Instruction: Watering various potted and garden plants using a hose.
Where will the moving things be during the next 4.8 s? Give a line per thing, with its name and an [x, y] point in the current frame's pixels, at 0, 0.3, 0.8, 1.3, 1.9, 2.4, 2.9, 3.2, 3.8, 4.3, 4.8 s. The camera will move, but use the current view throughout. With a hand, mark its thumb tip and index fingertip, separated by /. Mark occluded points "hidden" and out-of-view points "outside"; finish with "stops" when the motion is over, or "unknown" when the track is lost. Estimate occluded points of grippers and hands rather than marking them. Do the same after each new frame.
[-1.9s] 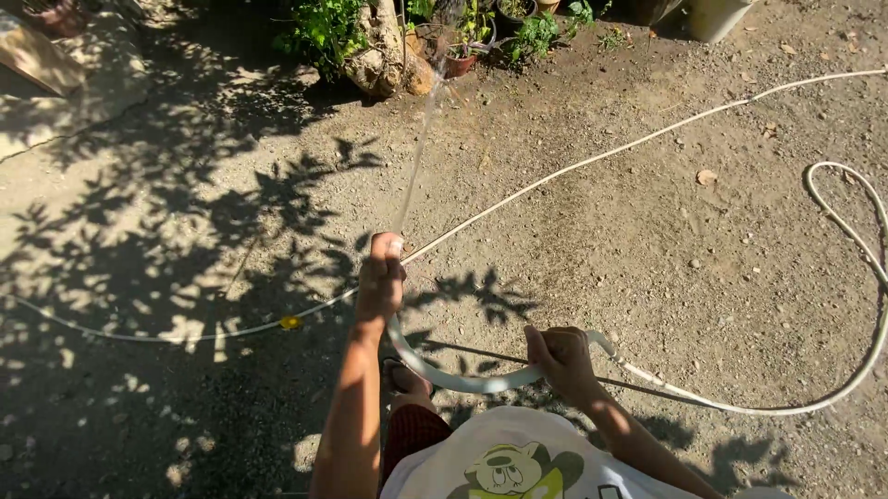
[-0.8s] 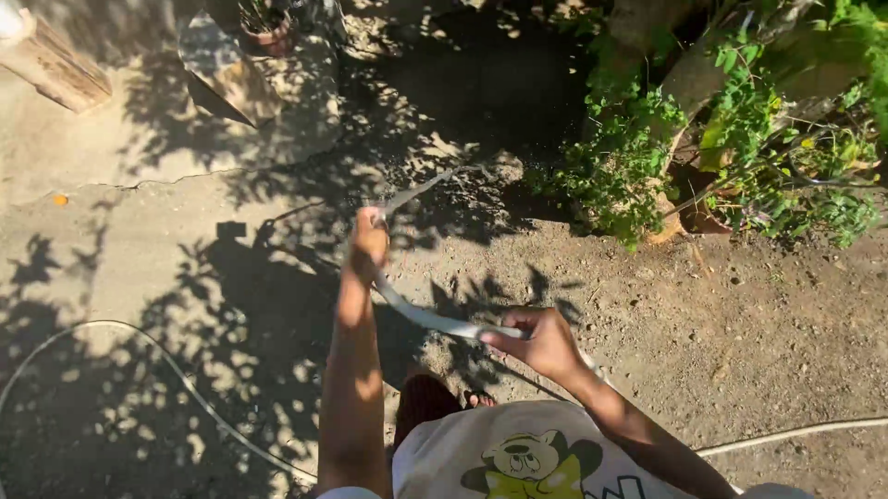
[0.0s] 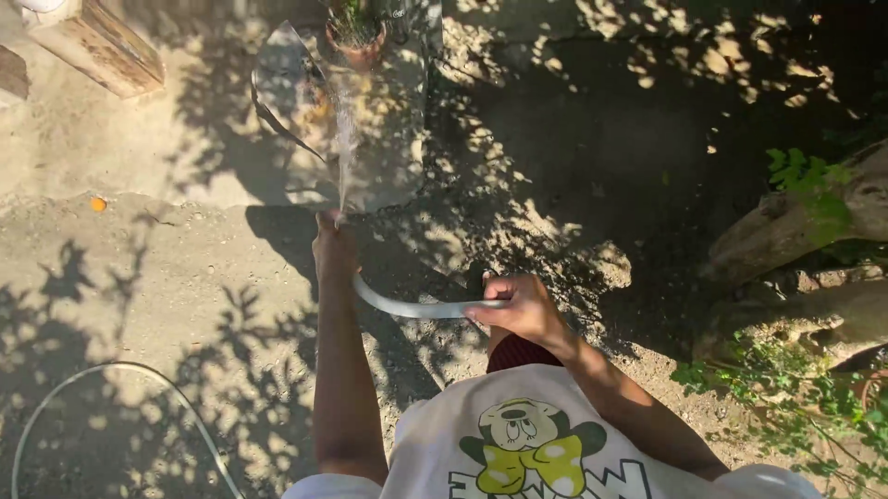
white garden hose: [416, 310] [391, 165] [376, 70] outside outside outside outside outside outside outside outside
left hand: [330, 212]/[331, 213] [335, 126]/[333, 131] [323, 60]/[323, 65] outside outside outside outside outside outside outside outside
right hand: [469, 310]/[488, 316] [442, 124]/[465, 130] [413, 12]/[430, 13] outside outside outside outside outside outside outside outside

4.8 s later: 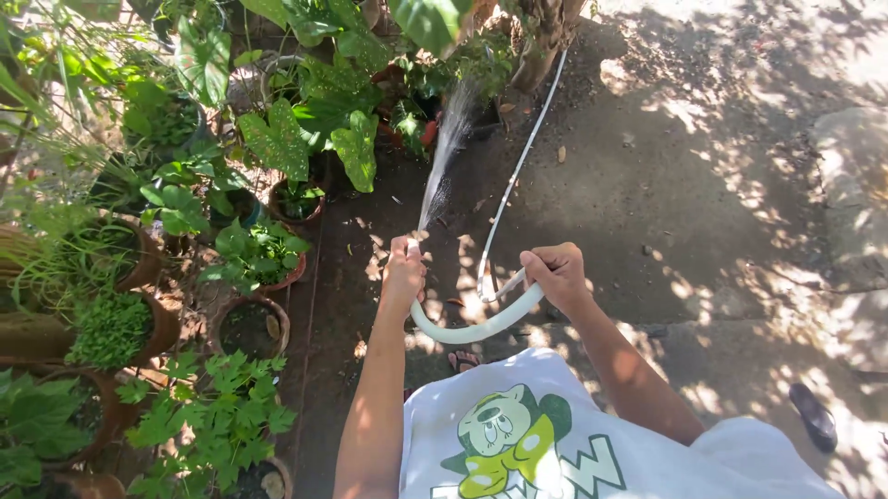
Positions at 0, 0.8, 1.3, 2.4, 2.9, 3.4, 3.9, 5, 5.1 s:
white garden hose: [466, 334] [453, 318] [454, 310] [438, 306] [432, 316] [425, 318] [417, 324] [413, 332] [413, 333]
left hand: [413, 244]/[418, 243] [374, 205]/[376, 200] [373, 201]/[374, 194] [327, 217]/[327, 210] [319, 233]/[321, 227] [292, 242]/[289, 233] [275, 255]/[274, 248] [275, 280]/[270, 274] [275, 282]/[272, 277]
right hand: [527, 252]/[532, 279] [518, 237]/[525, 264] [518, 227]/[522, 254] [495, 216]/[499, 242] [482, 220]/[490, 247] [471, 220]/[479, 246] [461, 221]/[469, 246] [447, 228]/[461, 253] [447, 229]/[461, 254]

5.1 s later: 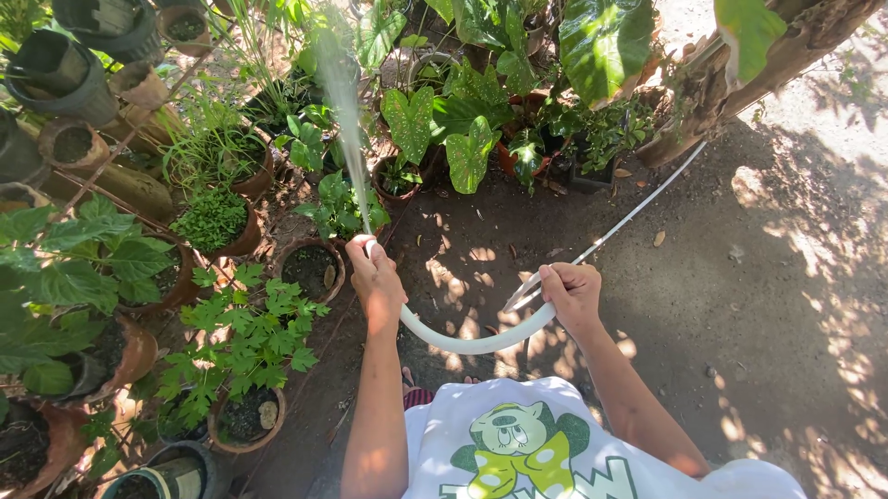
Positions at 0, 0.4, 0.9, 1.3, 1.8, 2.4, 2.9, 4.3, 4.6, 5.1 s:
white garden hose: [472, 345] [474, 351] [468, 359] [465, 363] [466, 363] [456, 379] [425, 418] outside outside [404, 486]
left hand: [376, 245]/[374, 239] [381, 253]/[380, 246] [379, 272]/[377, 264] [360, 275]/[357, 270] [350, 280]/[346, 274] [328, 315]/[324, 308] [283, 370]/[281, 362] outside outside/[211, 492] [247, 474]/[231, 462]
right hand: [545, 267]/[547, 295] [544, 270]/[547, 298] [537, 273]/[541, 302] [532, 272]/[537, 299] [525, 273]/[533, 299] [501, 279]/[514, 304] [459, 310]/[476, 334] [398, 417]/[419, 439] [416, 389]/[440, 407] [424, 366]/[449, 385]

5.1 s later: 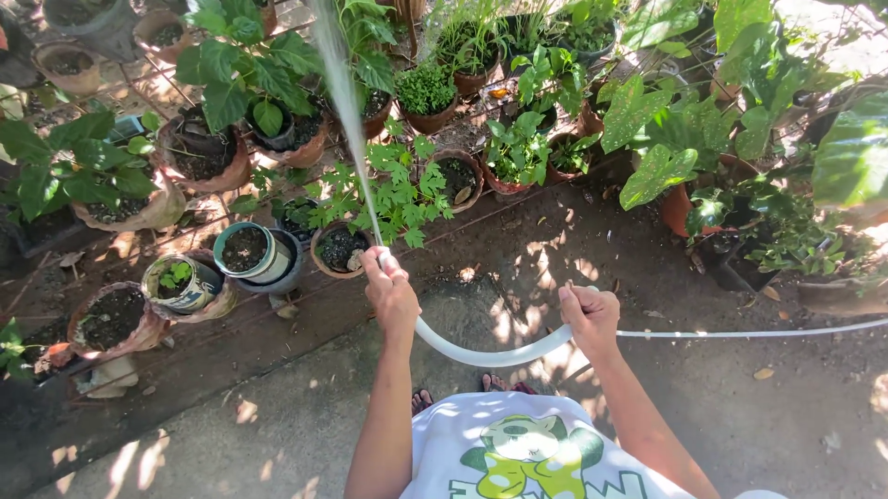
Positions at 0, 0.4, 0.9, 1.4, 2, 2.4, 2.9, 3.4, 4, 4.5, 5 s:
white garden hose: [491, 359] [496, 363] [510, 366] [520, 370] [528, 374] [527, 376] [516, 381] [524, 381] [544, 377] [568, 378] [573, 375]
left hand: [391, 266]/[386, 251] [415, 266]/[415, 263] [439, 258]/[440, 256] [454, 258]/[454, 255] [473, 256]/[473, 253] [478, 275]/[479, 272] [466, 287]/[465, 285] [472, 288]/[471, 287] [497, 289]/[495, 288] [520, 283]/[518, 282] [515, 278]/[514, 275]
right hand: [564, 288]/[571, 318] [570, 294]/[573, 321] [590, 299]/[591, 327] [600, 304]/[600, 333] [614, 311]/[610, 339] [614, 315]/[610, 343] [600, 321]/[600, 350] [607, 320]/[608, 348] [632, 314]/[630, 342] [655, 313]/[651, 340] [657, 306]/[653, 335]

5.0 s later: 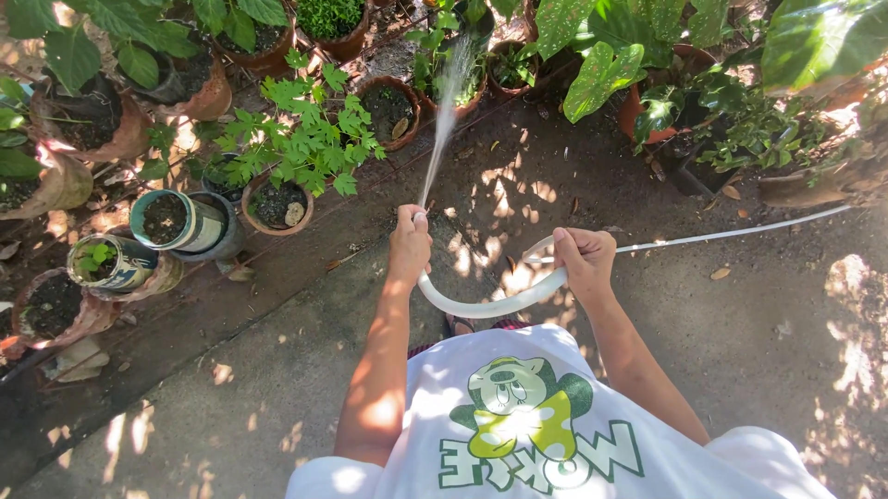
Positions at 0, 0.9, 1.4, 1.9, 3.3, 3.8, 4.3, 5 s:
white garden hose: [483, 309] [447, 316] [439, 322] [427, 329] [269, 420] [212, 461] [79, 498] outside
left hand: [421, 216]/[422, 213] [374, 250]/[375, 252] [353, 265]/[354, 266] [336, 283]/[337, 285] [149, 406]/[151, 402] [102, 446]/[105, 442] outside/[3, 497] outside
right hand: [559, 229]/[558, 260] [502, 231]/[512, 260] [484, 236]/[497, 262] [461, 239]/[477, 263] [288, 323]/[312, 344] [215, 369]/[243, 388] [48, 415]/[87, 419] outside

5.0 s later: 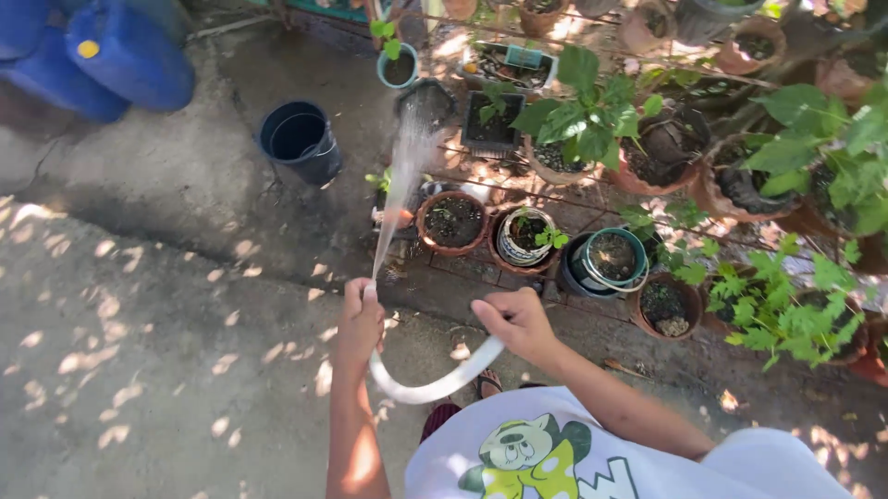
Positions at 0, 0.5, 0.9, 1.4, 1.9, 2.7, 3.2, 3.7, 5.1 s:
white garden hose: [423, 394] [434, 369] [469, 397] [577, 449] [621, 472] [532, 426] [517, 424] [551, 436] [542, 421]
left hand: [371, 288]/[375, 285] [405, 234]/[407, 229] [484, 249]/[486, 243] [629, 297]/[630, 287] [676, 320]/[676, 308] [489, 287]/[486, 278] [474, 295]/[471, 291] [547, 304]/[544, 299] [512, 291]/[509, 287]
right hand: [476, 307]/[502, 326] [526, 333]/[535, 360] [576, 396]/[563, 422] [702, 485]/outside outside [639, 392]/[634, 421] [623, 387]/[618, 416] [676, 427]/[657, 453] [655, 400]/[643, 429]

